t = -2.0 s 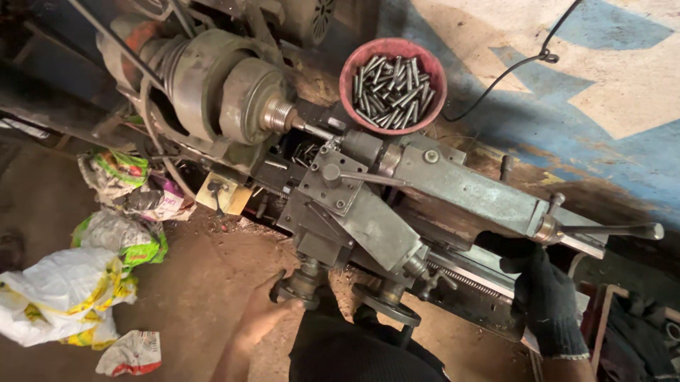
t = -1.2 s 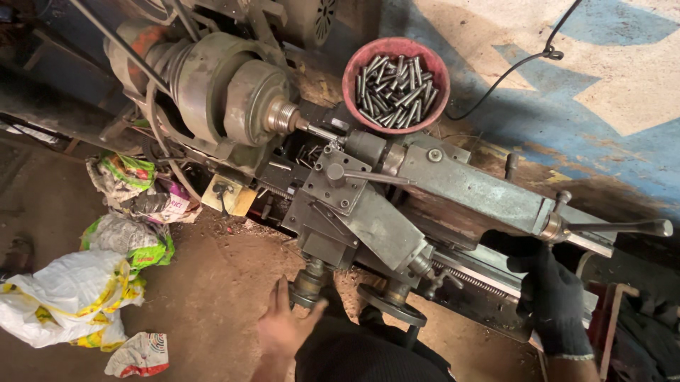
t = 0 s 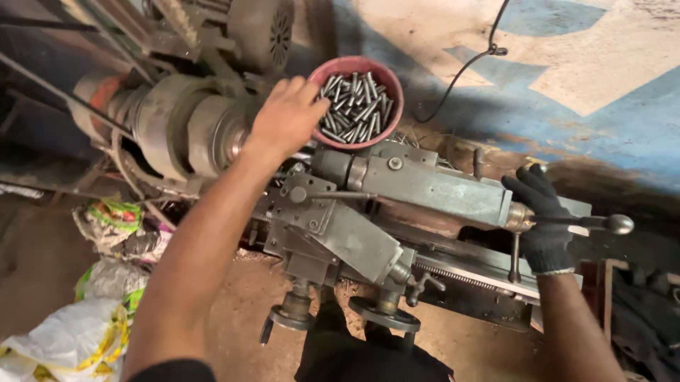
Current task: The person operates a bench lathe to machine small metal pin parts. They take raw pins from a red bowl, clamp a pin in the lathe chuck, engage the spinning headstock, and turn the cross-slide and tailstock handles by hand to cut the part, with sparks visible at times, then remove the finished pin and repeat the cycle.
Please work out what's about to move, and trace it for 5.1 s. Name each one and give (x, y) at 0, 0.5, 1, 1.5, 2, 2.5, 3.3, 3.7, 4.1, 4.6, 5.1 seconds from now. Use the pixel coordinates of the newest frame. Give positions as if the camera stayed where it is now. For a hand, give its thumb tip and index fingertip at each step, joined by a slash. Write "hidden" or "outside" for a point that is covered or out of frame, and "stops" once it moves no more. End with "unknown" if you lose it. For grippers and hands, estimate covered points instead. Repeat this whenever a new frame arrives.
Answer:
left hand: (315, 119)/(319, 112) (326, 108)/(322, 108) (281, 161)/(283, 158) (279, 160)/(282, 161) (258, 202)/(250, 193) (314, 339)/(306, 339) (313, 325)/(274, 300) (292, 310)/(279, 301) (248, 309)/(269, 315) (265, 208)/(253, 204) (355, 127)/(353, 114)
right hand: (505, 209)/(510, 181) (501, 212)/(502, 189) (502, 213)/(506, 191) (569, 271)/(562, 255) (532, 237)/(498, 262) (536, 242)/(503, 269) (537, 240)/(509, 263) (528, 239)/(505, 260) (511, 235)/(513, 231) (535, 199)/(543, 173) (531, 196)/(540, 170)

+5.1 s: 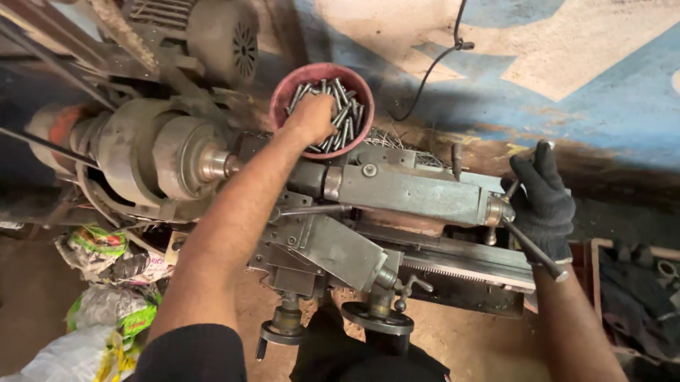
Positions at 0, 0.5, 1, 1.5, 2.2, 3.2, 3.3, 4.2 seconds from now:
small steel pin: hidden (273, 139) (282, 167) (281, 166) (282, 165) (276, 163) stops
left hand: (333, 132)/(330, 119) (270, 153)/(268, 142) (262, 171)/(264, 171) (262, 173)/(265, 172) (261, 169)/(263, 166) (326, 330)/(318, 322) (306, 324)/(299, 308) (316, 338)/(266, 315)
right hand: (512, 186)/(518, 160) (502, 185)/(515, 159) (494, 203)/(502, 172) (532, 176)/(538, 162) (534, 254)/(528, 243) (522, 208)/(484, 237) stops

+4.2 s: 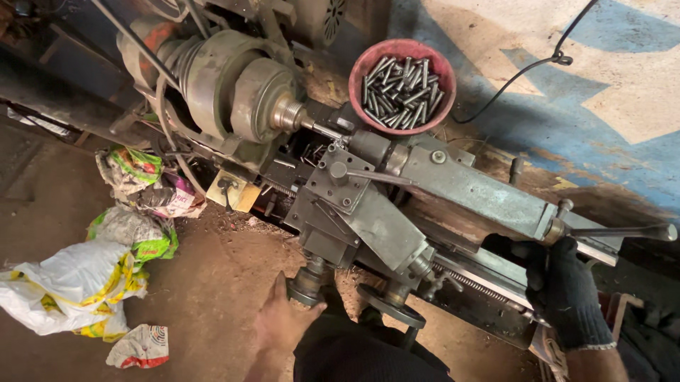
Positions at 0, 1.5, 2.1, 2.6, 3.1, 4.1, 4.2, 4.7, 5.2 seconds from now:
left hand: (322, 306)/(279, 272) (325, 135)/(316, 127) (400, 93)/(400, 91) unknown
right hand: (571, 236)/(519, 252) (566, 217)/(562, 204) (555, 261)/(567, 248) (513, 322)/(524, 312) (404, 323)/(397, 299) (401, 318)/(403, 314) (400, 319)/(403, 314) (398, 318)/(404, 317) (461, 320)/(456, 312)

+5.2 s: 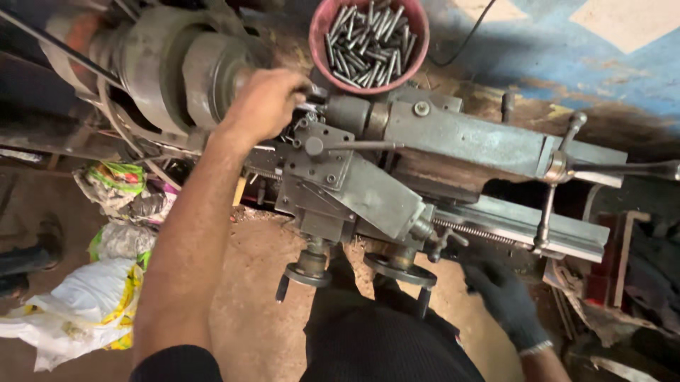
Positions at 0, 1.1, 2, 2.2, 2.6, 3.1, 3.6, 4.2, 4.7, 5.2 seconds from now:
left hand: (301, 97)/(308, 83) (293, 104)/(297, 105) (292, 269)/(295, 275) (307, 276)/(301, 292) (315, 287)/(304, 257) (312, 286)/(304, 263) (325, 288)/(286, 259) (313, 278)/(286, 257) (269, 277)/(275, 274) (250, 208)/(235, 209)
right hand: (472, 270)/(466, 263) (623, 214)/(603, 208) (561, 179)/(527, 207) (579, 168)/(523, 208) (580, 168)/(520, 208) (583, 168)/(520, 208) (581, 168)/(522, 207) (553, 183)/(523, 202) (527, 186)/(532, 193) (556, 151)/(572, 123)

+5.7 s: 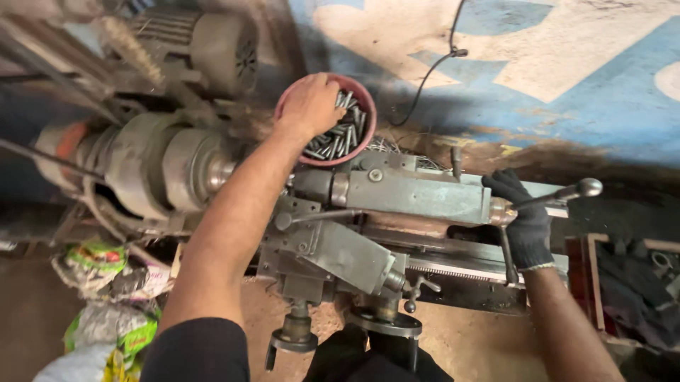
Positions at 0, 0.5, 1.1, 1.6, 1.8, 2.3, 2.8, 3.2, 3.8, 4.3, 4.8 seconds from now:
spoked tailstock handle with long lever: (503, 211) (499, 212) (505, 207) (512, 200) (510, 201) (504, 204) (512, 205) (524, 200) (526, 206) stops
small steel pin: hidden hidden (290, 130) (286, 174) (285, 175) (282, 175) (276, 177) stops
left hand: (341, 114)/(331, 96) (320, 124)/(325, 123) (289, 136)/(292, 125) (278, 176)/(282, 170) (273, 176)/(277, 174) (268, 176)/(273, 172) (273, 300)/(268, 302) (333, 342)/(328, 339) (308, 350)/(308, 324) (322, 349)/(297, 323) (300, 328)/(322, 326)
right hand: (489, 207)/(489, 181) (490, 207)/(486, 184) (490, 207)/(495, 183) (496, 204)/(507, 187) (487, 203)/(498, 188) (562, 283)/(565, 256) (627, 164)/(597, 159) (614, 142)/(589, 143) (545, 215)/(555, 214) (510, 233)/(504, 236) (508, 239)/(509, 251)

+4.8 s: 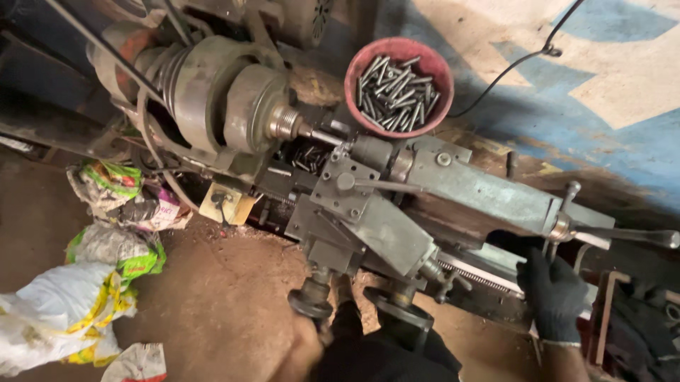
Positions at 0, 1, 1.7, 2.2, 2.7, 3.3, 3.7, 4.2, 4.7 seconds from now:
spoked tailstock handle with long lever: (561, 227) (538, 224) (535, 228) (538, 225) (543, 222) (557, 226) stops
left hand: (303, 292)/(322, 295) (361, 111)/(371, 94) (313, 144)/(315, 136) (305, 142)/(315, 140) (290, 179)/(283, 166) (323, 320)/(314, 319) (294, 308)/(295, 284) (321, 310)/(292, 283) (290, 288)/(314, 296)
right hand: (533, 255)/(529, 266) (543, 207)/(554, 185) (522, 225)/(539, 205) (558, 264)/(542, 274) (542, 244)/(518, 240) (550, 240)/(514, 248) (552, 241)/(520, 248) (555, 242)/(524, 249) (540, 246)/(524, 254)

